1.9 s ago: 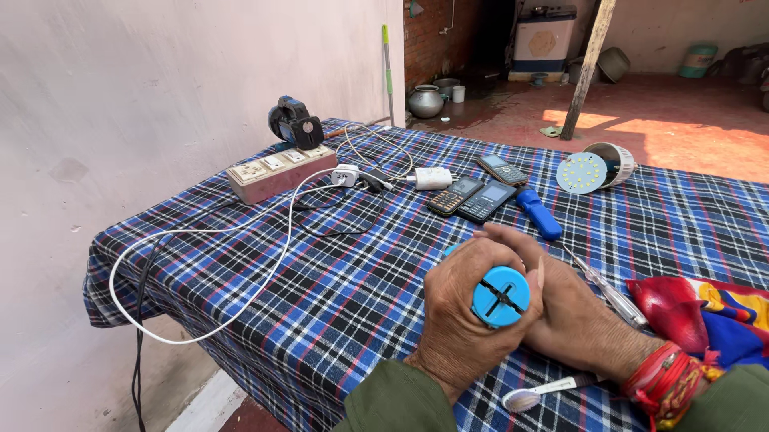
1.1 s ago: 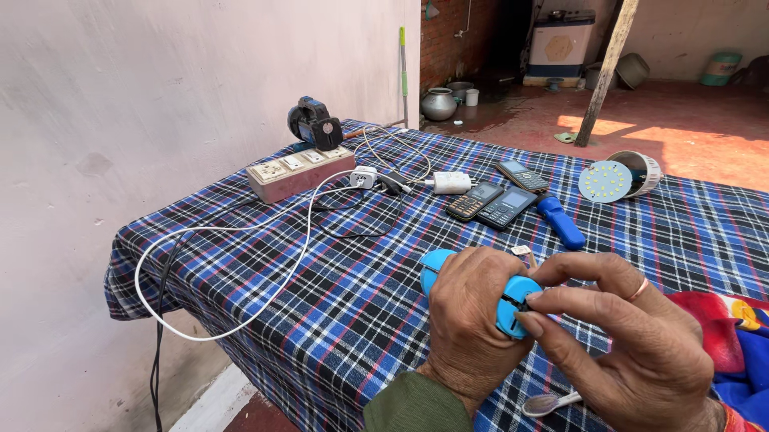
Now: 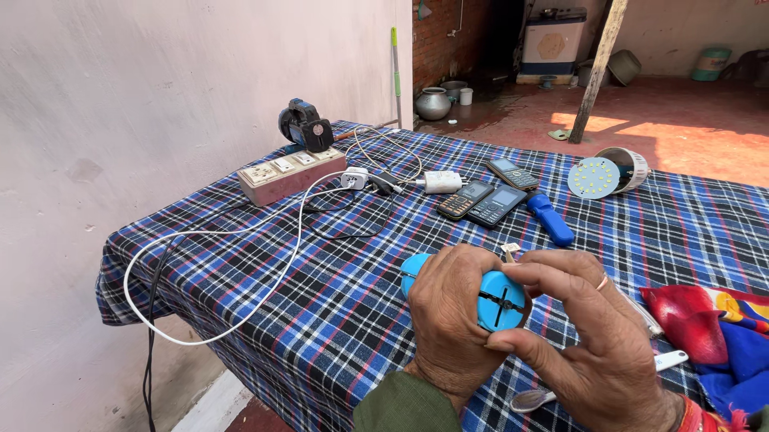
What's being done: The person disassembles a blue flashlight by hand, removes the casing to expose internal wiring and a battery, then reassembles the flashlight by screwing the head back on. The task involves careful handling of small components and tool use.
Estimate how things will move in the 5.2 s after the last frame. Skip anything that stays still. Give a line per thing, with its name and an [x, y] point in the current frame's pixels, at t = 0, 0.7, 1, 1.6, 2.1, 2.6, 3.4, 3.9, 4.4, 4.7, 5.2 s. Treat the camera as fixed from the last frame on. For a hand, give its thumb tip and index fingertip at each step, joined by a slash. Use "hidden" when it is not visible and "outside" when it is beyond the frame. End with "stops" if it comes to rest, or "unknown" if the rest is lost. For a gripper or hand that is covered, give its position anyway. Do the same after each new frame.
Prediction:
light blue plastic flashlight: [464, 288] [466, 299] [461, 300] [465, 298] [459, 293] [453, 292] [454, 297] [464, 297] [458, 298] [452, 300] [443, 298]
left hand: [537, 281]/[498, 269] [543, 293]/[506, 285] [548, 311]/[497, 288] [539, 303]/[504, 290] [533, 289]/[501, 282] [527, 292]/[502, 282] [529, 283]/[497, 280] [498, 292]/[466, 288] [492, 281]/[465, 288] [513, 294]/[484, 283] [513, 297]/[488, 288]
right hand: [490, 346]/[511, 268] [495, 370]/[507, 280] [505, 354]/[515, 315] [514, 323]/[524, 307] [522, 320]/[514, 306] [529, 305]/[524, 300] [493, 354]/[514, 279] [498, 348]/[519, 275] [497, 358]/[510, 279] [488, 366]/[492, 288] [515, 335]/[507, 309]

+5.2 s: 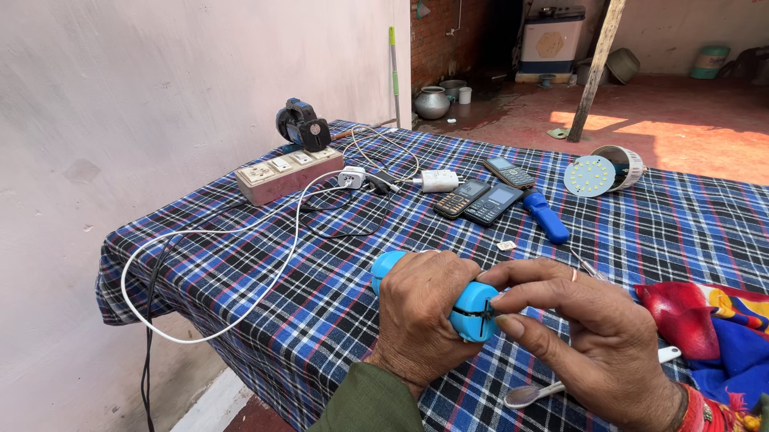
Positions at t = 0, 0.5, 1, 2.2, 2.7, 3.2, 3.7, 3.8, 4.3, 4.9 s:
light blue plastic flashlight: [435, 294] [435, 297] [434, 298] [440, 300] [450, 299] [457, 291] [465, 290] [465, 290] [467, 294] [481, 301]
left hand: [504, 293]/[479, 284] [516, 296]/[480, 288] [511, 300]/[480, 289] [525, 298]/[483, 299] [518, 292]/[493, 299] [497, 321]/[490, 283] [508, 329]/[489, 279] [511, 323]/[488, 279] [442, 319]/[435, 269] [461, 329]/[453, 273]
right hand: [506, 330]/[498, 304] [503, 330]/[502, 311] [497, 331]/[497, 309] [504, 323]/[498, 293] [507, 367]/[518, 289] [522, 341]/[527, 281] [508, 341]/[519, 280] [519, 340]/[517, 273] [513, 335]/[514, 282] [528, 333]/[524, 283]

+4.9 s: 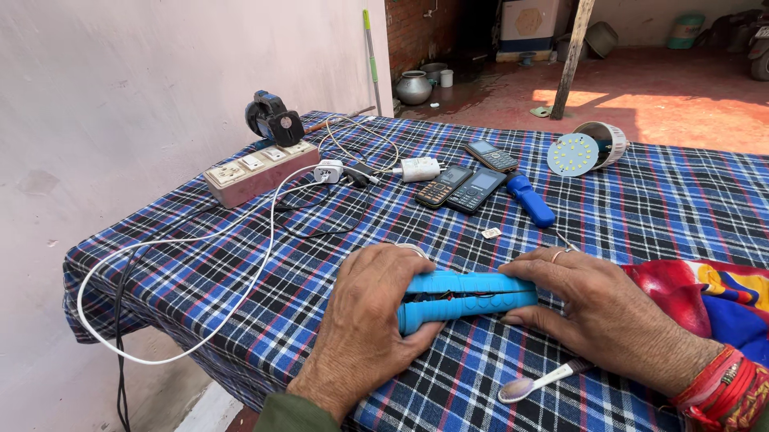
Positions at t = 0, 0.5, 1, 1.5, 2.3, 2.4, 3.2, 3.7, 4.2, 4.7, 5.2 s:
left hand: [442, 327]/[431, 270] [442, 360]/[379, 215] [466, 345]/[452, 286] [471, 337]/[454, 284] [485, 312]/[475, 305] [490, 320]/[478, 300] [486, 341]/[484, 300] [455, 349]/[430, 307] [469, 363]/[445, 306] [461, 357]/[444, 312] [467, 349]/[451, 322]

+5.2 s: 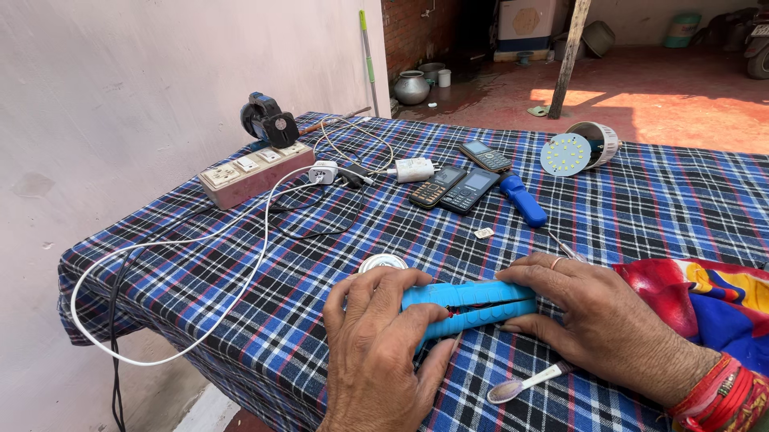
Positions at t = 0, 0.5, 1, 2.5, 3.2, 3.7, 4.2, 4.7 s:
left hand: [460, 349]/[444, 322] [460, 339]/[448, 326] [454, 340]/[446, 330] [443, 356]/[429, 298] [445, 352]/[425, 297] [449, 338]/[426, 264] [453, 352]/[427, 278] [448, 328]/[427, 275]
right hand: [507, 333]/[500, 280] [510, 334]/[504, 282] [508, 335]/[501, 287] [507, 332]/[498, 282] [494, 342]/[481, 279] [509, 320]/[503, 264] [514, 330]/[513, 281] [511, 328]/[522, 302]

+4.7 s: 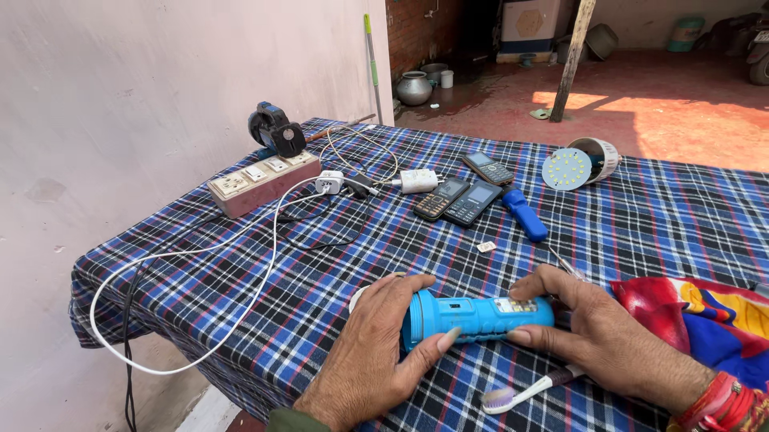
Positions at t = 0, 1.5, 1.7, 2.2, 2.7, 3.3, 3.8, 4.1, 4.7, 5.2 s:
light blue plastic flashlight: [478, 318] [477, 320] [476, 318] [478, 310] [480, 312] [468, 306] [464, 307] [463, 304] [459, 303] [457, 304]
left hand: [451, 338]/[431, 286] [443, 353]/[434, 289] [450, 343]/[435, 282] [444, 329]/[432, 277] [453, 354]/[431, 282] [451, 347]/[425, 274] [438, 350]/[411, 264] [432, 346]/[409, 260] [438, 341]/[404, 245] [439, 342]/[399, 242]
right hand: [511, 338]/[522, 312] [510, 347]/[508, 307] [510, 345]/[507, 311] [514, 341]/[512, 305] [520, 342]/[510, 297] [478, 343]/[457, 284] [472, 331]/[463, 296] [478, 331]/[468, 299] [461, 330]/[466, 301] [453, 338]/[461, 306]

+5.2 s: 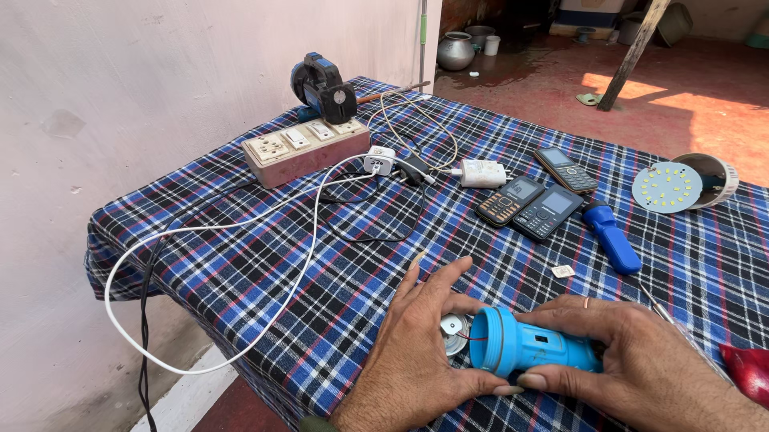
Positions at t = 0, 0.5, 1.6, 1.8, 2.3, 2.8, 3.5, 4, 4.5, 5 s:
light blue plastic flashlight: [535, 346] [540, 344] [553, 348] [551, 348] [555, 346] [558, 343] [561, 331] [552, 333] stops
left hand: [516, 395]/[473, 258] [525, 384]/[466, 260] [513, 383]/[496, 305] [512, 384]/[495, 305] [510, 384]/[495, 304] [521, 405]/[500, 288] [509, 381]/[479, 250] [500, 390]/[506, 312] [512, 392]/[526, 323] [511, 396]/[504, 316]
right hand: [524, 384]/[529, 339] [529, 384]/[536, 342] [622, 387]/[598, 335] [619, 392]/[600, 342] [619, 385]/[598, 333] [589, 377]/[564, 321] [601, 330]/[566, 291] [609, 393]/[611, 349] [603, 385]/[607, 349] [608, 374]/[590, 329]

